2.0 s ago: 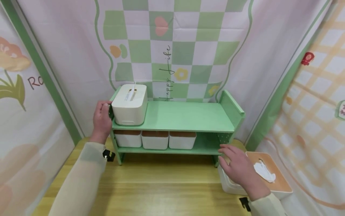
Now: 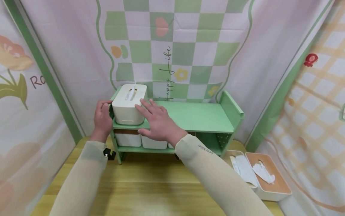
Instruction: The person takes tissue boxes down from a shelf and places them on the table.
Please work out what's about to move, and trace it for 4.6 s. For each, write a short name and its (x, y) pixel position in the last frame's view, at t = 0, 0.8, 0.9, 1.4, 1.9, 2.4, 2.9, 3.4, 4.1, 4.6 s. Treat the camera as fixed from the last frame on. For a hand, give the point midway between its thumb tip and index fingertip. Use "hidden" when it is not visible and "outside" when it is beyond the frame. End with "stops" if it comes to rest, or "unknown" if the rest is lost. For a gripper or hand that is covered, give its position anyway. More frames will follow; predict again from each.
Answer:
all-white tissue box: (129, 104) (131, 105) (131, 105) (137, 105) (148, 104) (163, 104) (180, 105) (187, 107) (194, 110) (195, 110)
right hand: (145, 118) (141, 114) (140, 114) (146, 113) (158, 112) (172, 112) (189, 113) (194, 113) (208, 110) (221, 112)

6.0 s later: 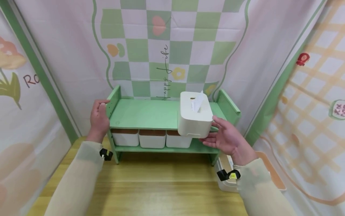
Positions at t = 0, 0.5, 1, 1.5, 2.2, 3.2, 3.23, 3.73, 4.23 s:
all-white tissue box: (195, 114) (195, 115) (196, 116) (199, 120) (205, 127) (210, 143) (210, 144) (211, 153) (210, 161)
right hand: (216, 119) (215, 117) (216, 118) (218, 123) (225, 132) (233, 149) (233, 150) (234, 158) (233, 167)

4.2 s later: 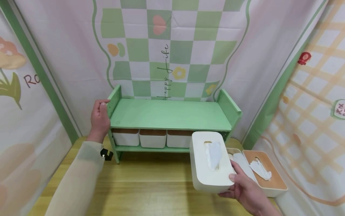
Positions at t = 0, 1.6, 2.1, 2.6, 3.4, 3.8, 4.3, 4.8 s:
all-white tissue box: (211, 161) (206, 186) (205, 184) (205, 181) (204, 180) (204, 180) (205, 175) (206, 172)
right hand: (234, 167) (227, 190) (225, 190) (226, 189) (216, 197) (214, 197) (216, 191) (217, 186)

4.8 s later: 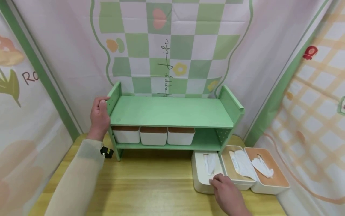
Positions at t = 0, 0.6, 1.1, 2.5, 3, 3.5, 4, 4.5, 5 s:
right hand: (219, 184) (219, 180) (218, 179) (216, 178) (216, 180) (213, 163) (202, 144) (190, 140) (192, 139)

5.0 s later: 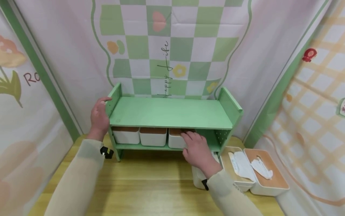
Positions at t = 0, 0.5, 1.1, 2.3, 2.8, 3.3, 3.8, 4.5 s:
white tissue box with wooden lid: (182, 138) (182, 139) (182, 141) (183, 142) (185, 142) (185, 143) (185, 145) (186, 148)
right hand: (191, 140) (192, 141) (193, 141) (203, 140) (204, 141) (205, 143) (204, 145) (206, 149)

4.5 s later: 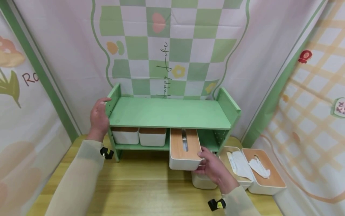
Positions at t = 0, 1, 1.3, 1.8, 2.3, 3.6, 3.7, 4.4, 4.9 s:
white tissue box with wooden lid: (185, 148) (183, 157) (181, 161) (177, 168) (171, 178) (170, 182) (171, 182) (173, 184) (175, 184)
right hand: (205, 149) (204, 160) (202, 164) (199, 171) (193, 180) (191, 187) (191, 188) (193, 190) (195, 187)

